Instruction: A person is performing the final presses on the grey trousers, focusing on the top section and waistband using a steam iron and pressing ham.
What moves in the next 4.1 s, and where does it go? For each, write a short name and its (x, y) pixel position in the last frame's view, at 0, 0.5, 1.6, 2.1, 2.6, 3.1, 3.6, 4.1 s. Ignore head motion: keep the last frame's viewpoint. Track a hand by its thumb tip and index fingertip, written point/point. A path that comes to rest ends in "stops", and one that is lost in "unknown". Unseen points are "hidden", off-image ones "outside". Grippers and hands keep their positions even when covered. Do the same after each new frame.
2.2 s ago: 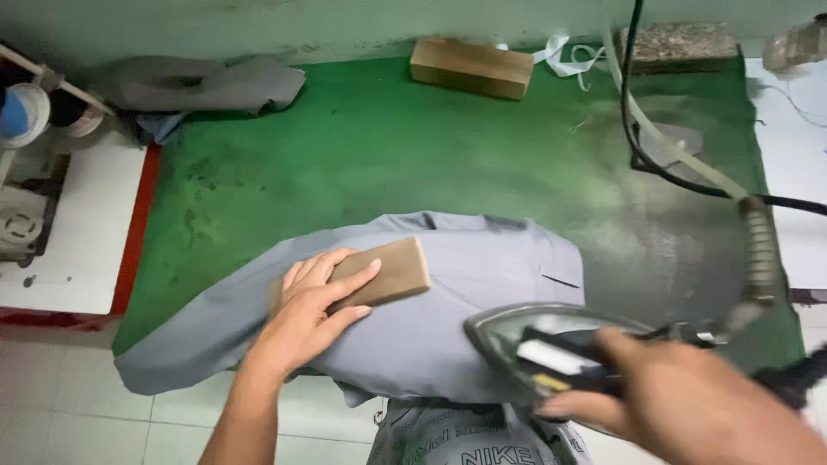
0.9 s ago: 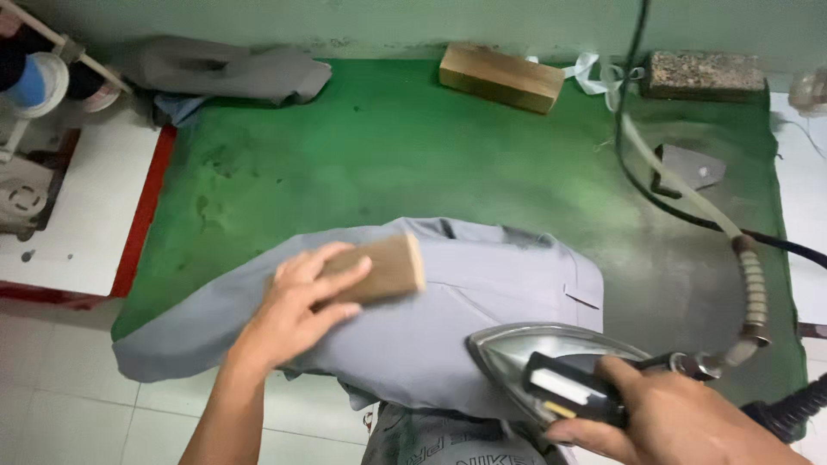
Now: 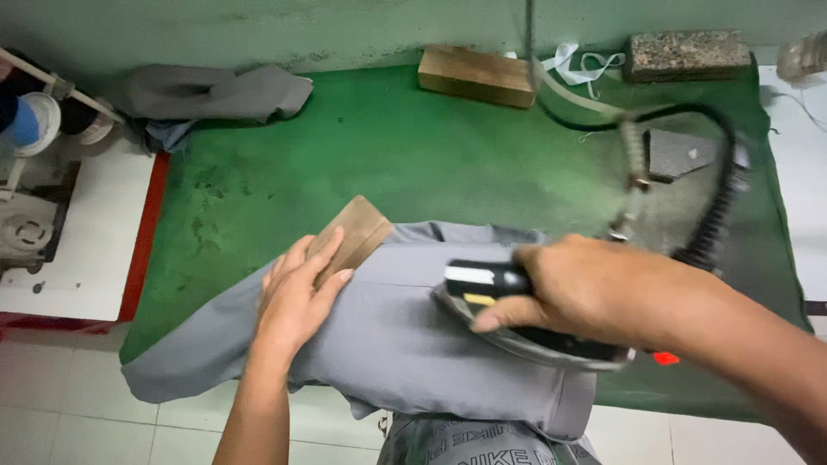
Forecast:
steam iron: (556, 323) (510, 254) (390, 313) (328, 307) (468, 345) (576, 378) (591, 375) (530, 300)
flat wooden clapper block: (333, 252) (323, 272) (260, 330) (236, 354) (307, 307) (391, 303) (392, 318) (461, 401)
left hand: (348, 279)/(343, 239) (336, 308)/(340, 266) (259, 324)/(241, 299) (224, 345)/(225, 336) (318, 343)/(311, 276) (388, 340)/(421, 281) (393, 358)/(418, 296) (459, 424)/(500, 385)
right hand: (473, 327)/(541, 309) (429, 222)/(496, 222) (285, 338)/(353, 304) (223, 336)/(288, 301) (426, 380)/(477, 334) (558, 414)/(594, 380) (594, 412)/(621, 376) (485, 304)/(535, 285)

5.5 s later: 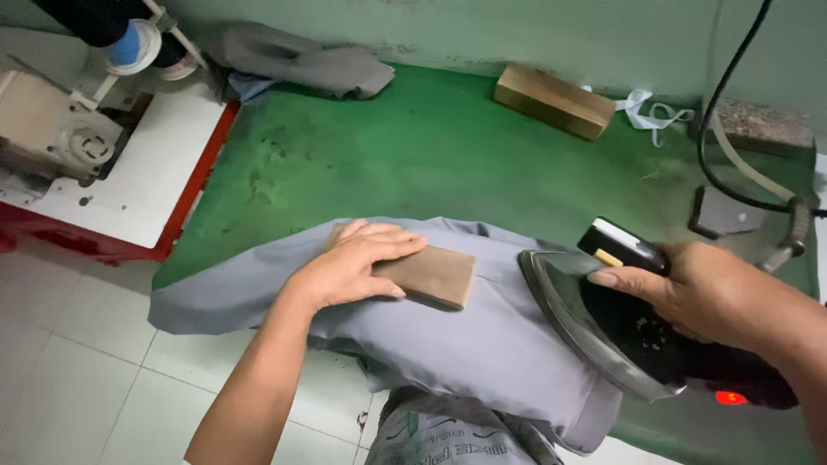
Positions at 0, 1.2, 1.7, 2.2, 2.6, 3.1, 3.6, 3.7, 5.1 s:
steam iron: (640, 329) (763, 169) (759, 164) (753, 156) stops
flat wooden clapper block: (403, 269) (407, 261) (529, 307) (445, 264) (509, 281) (426, 252) (602, 305) (603, 348) (660, 334)
grey trousers: (407, 323) (407, 323) (407, 323) (407, 323) (407, 323) (407, 323) (407, 323) (407, 323) (382, 256)
left hand: (404, 301)/(427, 250) (410, 296)/(414, 242) (524, 342)/(545, 288) (450, 300)/(463, 248) (413, 242)/(424, 218) (345, 231)/(338, 199) (443, 271)/(424, 227) (439, 264)/(415, 222) (227, 85)/(225, 108)
right hand: (601, 282)/(660, 303) (803, 100)/(784, 126) unknown

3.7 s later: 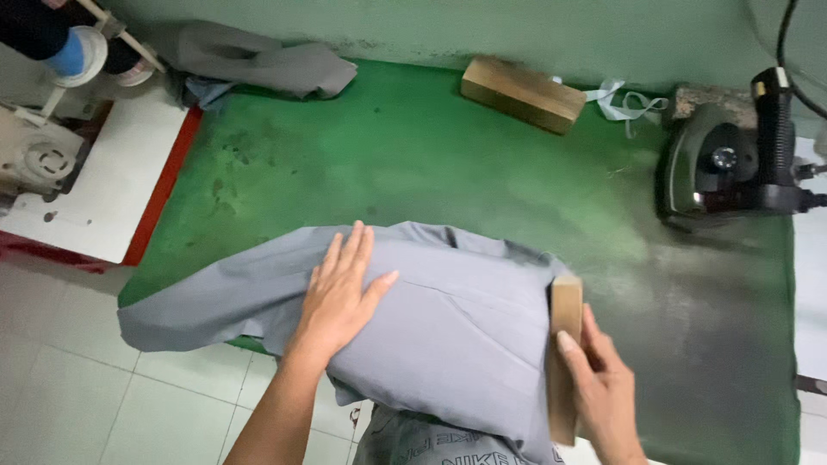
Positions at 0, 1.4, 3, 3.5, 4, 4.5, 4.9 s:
flat wooden clapper block: (565, 359) (629, 345) stops
grey trousers: (394, 323) (346, 266) (315, 170) (309, 265) (428, 307) (430, 315) (421, 320)
left hand: (393, 280)/(371, 235) (146, 106)/(148, 130) (270, 221)/(270, 233) (320, 407)/(325, 363) unknown
right hand: (562, 349)/(581, 314) (493, 283)/(494, 307) unknown

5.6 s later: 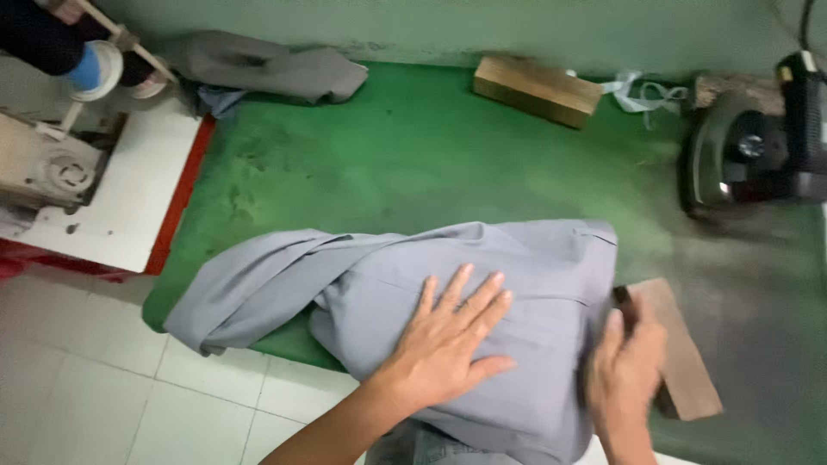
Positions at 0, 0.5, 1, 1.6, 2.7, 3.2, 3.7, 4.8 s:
steam iron: (749, 149) (749, 149) (749, 149) (749, 149) (749, 149) (743, 140) hidden (464, 328)
grey trousers: (426, 316) (413, 306) (410, 311) (405, 328) (372, 309) stops
left hand: (512, 369)/(508, 300) (280, 294)/(290, 288) (291, 287)/(299, 278) (421, 281)/(437, 249) (464, 366)/(467, 307) (541, 421)/(540, 372) (555, 414)/(554, 386) (519, 455)/(524, 433)
right hand: (604, 324)/(618, 302) (485, 332)/(501, 280) (487, 331)/(505, 280) (502, 319)/(541, 275) (476, 353)/(501, 298) (747, 173)/(758, 168) unknown

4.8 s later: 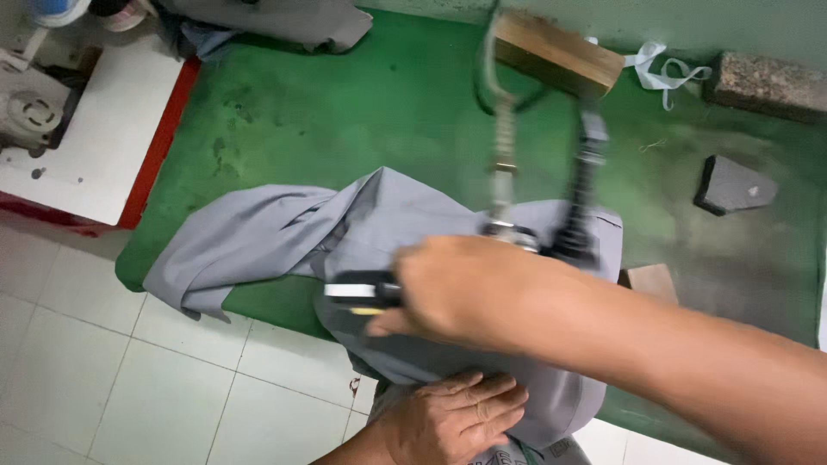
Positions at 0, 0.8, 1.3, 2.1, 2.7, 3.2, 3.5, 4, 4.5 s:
steam iron: (472, 310) (597, 372) (497, 323) (362, 250) (481, 312) (472, 302) (413, 273) (435, 274) (592, 304)
left hand: (511, 440)/(518, 419) (458, 359)/(490, 241) (419, 330)/(413, 210) (512, 426)/(511, 362) (498, 450)/(500, 404) (440, 387)/(435, 355) (445, 405)/(438, 374) (447, 408)/(440, 376) (437, 412)/(432, 380)
right hand: (374, 341)/(427, 303) (601, 401)/(649, 378) (470, 332)/(535, 307) (270, 242)/(355, 227) (423, 279)/(487, 273) (418, 279)/(483, 269) (351, 256)/(425, 247) (360, 270)/(432, 249) (553, 249)/(620, 264)

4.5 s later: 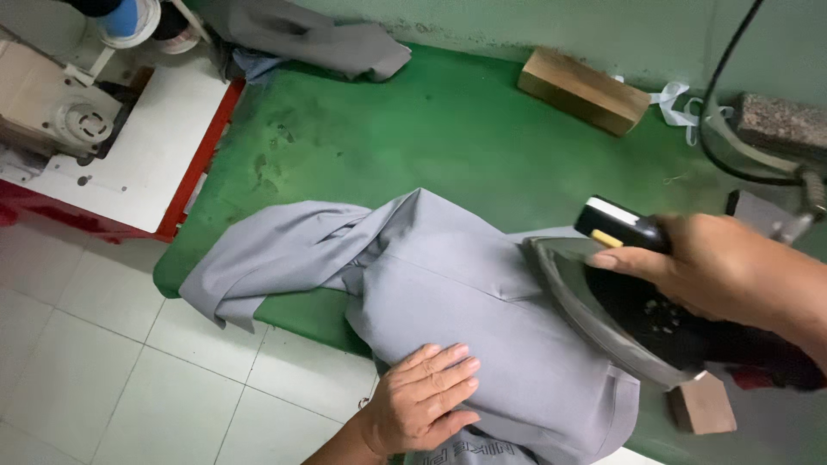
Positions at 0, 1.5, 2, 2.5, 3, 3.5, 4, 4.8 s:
steam iron: (646, 316) (588, 350) (550, 306) (555, 255) (466, 266) (439, 272) (545, 277) (645, 290)
left hand: (480, 422)/(476, 390) (496, 252)/(522, 202) (433, 235)/(436, 221) (501, 405)/(498, 347) (562, 440)/(579, 380) outside/(598, 390) outside/(597, 430) outside/(593, 437)
right hand: (598, 266)/(662, 283) (531, 361)/(599, 352) (474, 262)/(545, 272) (479, 198)/(561, 227) (377, 261)/(452, 244) (345, 270)/(417, 252) (462, 242)/(531, 245) (578, 231)/(642, 253)

